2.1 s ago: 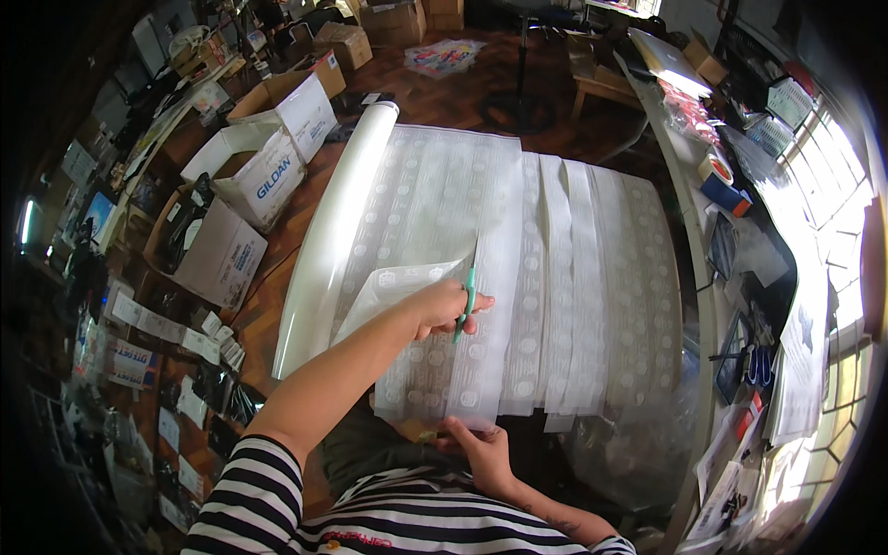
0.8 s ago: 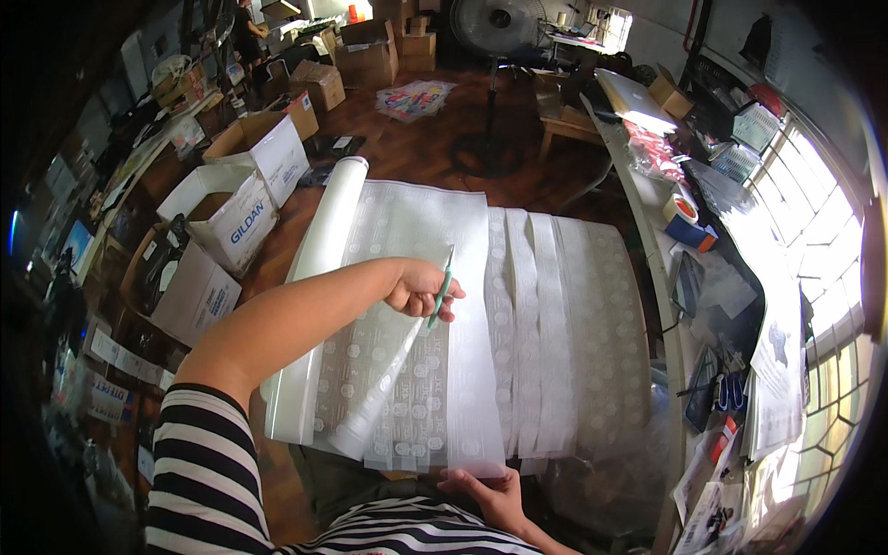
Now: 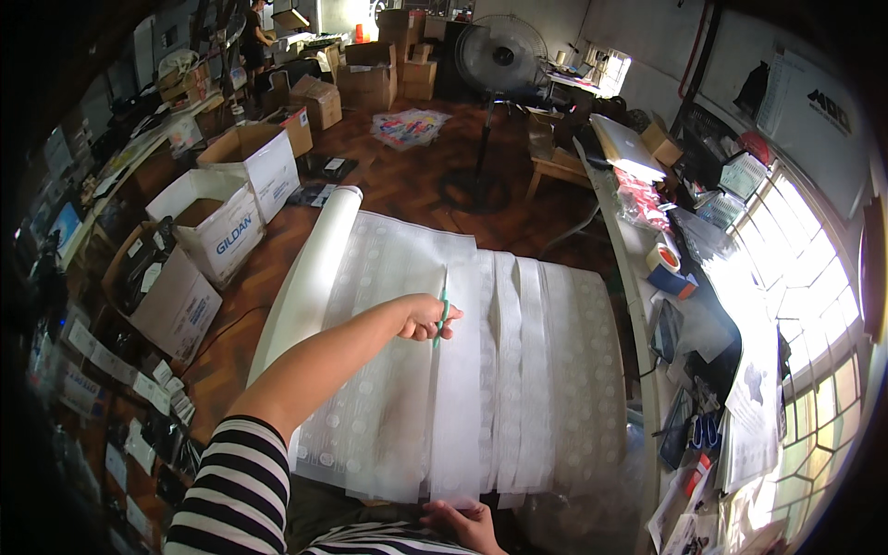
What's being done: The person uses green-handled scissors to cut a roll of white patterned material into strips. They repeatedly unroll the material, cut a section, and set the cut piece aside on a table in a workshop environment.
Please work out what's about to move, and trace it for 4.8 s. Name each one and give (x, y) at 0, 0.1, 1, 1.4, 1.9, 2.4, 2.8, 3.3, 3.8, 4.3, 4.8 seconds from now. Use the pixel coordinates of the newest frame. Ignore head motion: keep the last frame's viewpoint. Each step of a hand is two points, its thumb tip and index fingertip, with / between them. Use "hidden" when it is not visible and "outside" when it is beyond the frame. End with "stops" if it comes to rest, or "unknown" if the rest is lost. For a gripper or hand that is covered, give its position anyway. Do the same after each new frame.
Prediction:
green-handled scissors: (444, 304) (444, 295) (449, 243) (445, 247) (454, 243) (428, 311) (454, 297) (471, 202) (487, 109) (522, 231) (559, 247)
white patterned film strip: (459, 375) (458, 370) (461, 354) (465, 355) (461, 384) (491, 372) (491, 371) (567, 292) (571, 312) (576, 404) (585, 388)
left hand: (463, 315)/(445, 324) (463, 306)/(448, 315) (462, 255)/(449, 260) (457, 258)/(447, 266) (462, 254)/(447, 264) (448, 322)/(439, 325) (463, 302)/(464, 294) (523, 175)/(518, 145) (537, 140)/(532, 127) (537, 259)/(525, 244) (555, 272)/(560, 258)
right hand: (442, 502)/(431, 506) (439, 503)/(430, 506) (439, 507)/(431, 510) (443, 502)/(435, 505) (464, 494)/(446, 501) (484, 416)/(458, 426) (500, 415)/(470, 408) (573, 443)/(553, 442) (589, 449)/(574, 446) (588, 495)/(571, 493) (591, 480)/(582, 486)

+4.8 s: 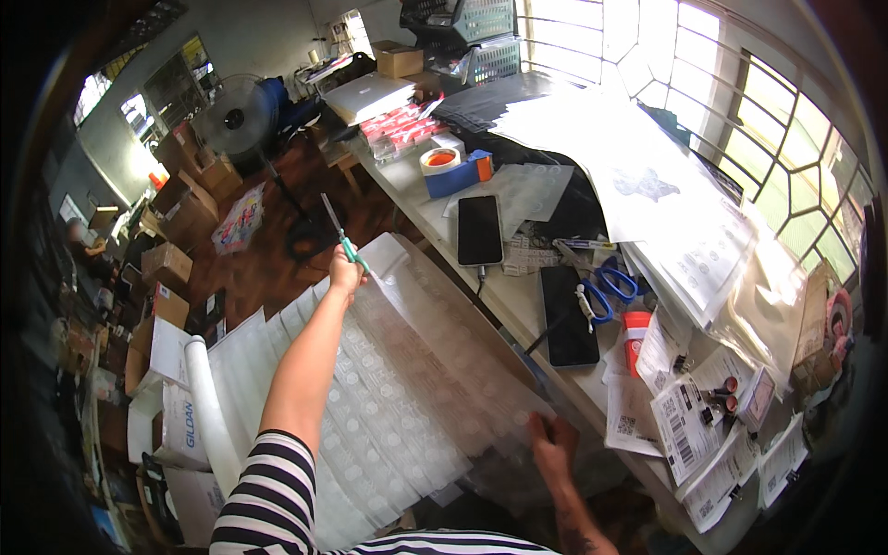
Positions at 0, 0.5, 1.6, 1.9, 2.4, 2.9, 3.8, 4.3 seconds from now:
green-handled scissors: (346, 243) (351, 227) outside outside outside outside (381, 547) (356, 535)
roll of white patterned film: (208, 409) (208, 409) (208, 409) (229, 469) (230, 473) (229, 476) (225, 471) (222, 468)
white patterned film strip: (444, 347) (447, 330) (447, 321) stops
left hand: (361, 264)/(355, 250) (374, 241)/(356, 237) outside outside outside outside outside (378, 547)/(386, 548)
right hand: (533, 417)/(534, 425) (535, 419)/(540, 432) (385, 529)/(387, 532) (388, 521)/(390, 524) (388, 519)/(392, 524) (379, 520)/(382, 519) (367, 520)/(374, 524) (370, 523)/(372, 527)

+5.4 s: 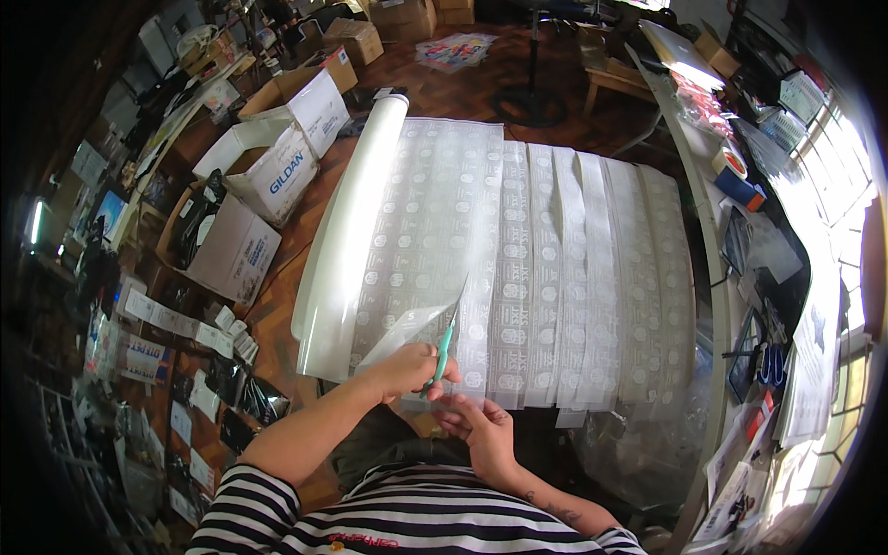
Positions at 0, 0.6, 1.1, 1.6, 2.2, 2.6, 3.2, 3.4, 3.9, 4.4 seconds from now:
green-handled scissors: (448, 334) (454, 325) (460, 300) (469, 268) (468, 247) (476, 245) (475, 229) (477, 225) (478, 204) (479, 184)
white patterned film strip: (479, 291) (480, 283) (482, 270) (484, 262) (490, 262) (495, 263) (491, 260) (490, 267) (490, 261) (492, 259)
left hand: (452, 368)/(454, 380) (462, 361)/(455, 372) (474, 328)/(468, 340) (487, 285)/(478, 294) (489, 260)/(472, 272) (492, 264)/(480, 274) (494, 247)/(480, 256) (496, 237)/(481, 245) (497, 217)/(483, 225) (496, 192)/(483, 201)
right hand: (463, 399)/(454, 401) (464, 399)/(456, 400) (464, 399)/(455, 400) (465, 400)/(454, 402) (484, 393)/(473, 392) (489, 402)/(479, 401) (492, 403)/(482, 404) (488, 403)/(478, 404) (484, 405)/(476, 405) (486, 408)/(476, 412)

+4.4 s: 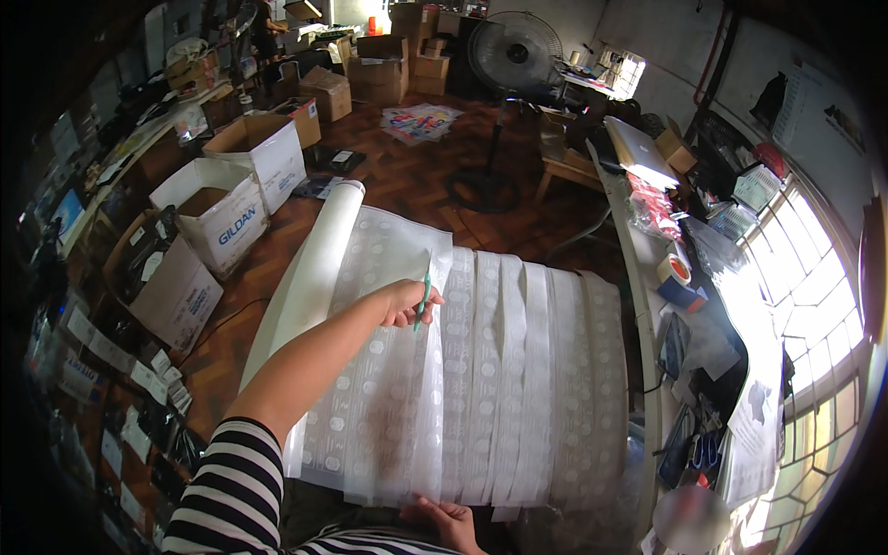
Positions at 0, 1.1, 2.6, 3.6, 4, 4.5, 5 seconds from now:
green-handled scissors: (425, 291) (429, 259) (441, 231) (602, 252) (413, 427) (302, 528) (312, 526)
white patterned film strip: (431, 368) (435, 354) (497, 392) (605, 388) stops
left hand: (440, 301)/(427, 309) (444, 272)/(432, 276) (480, 252)/(474, 256) (594, 274)/(582, 251) (433, 465)/(418, 455) outside/(300, 548) outside/(318, 540)
right hand: (423, 501)/(413, 503) (423, 502)/(412, 509) (509, 500)/(492, 506) (586, 519)/(585, 523) (448, 528)/(433, 519) (416, 496)/(420, 499) (411, 482)/(420, 472)

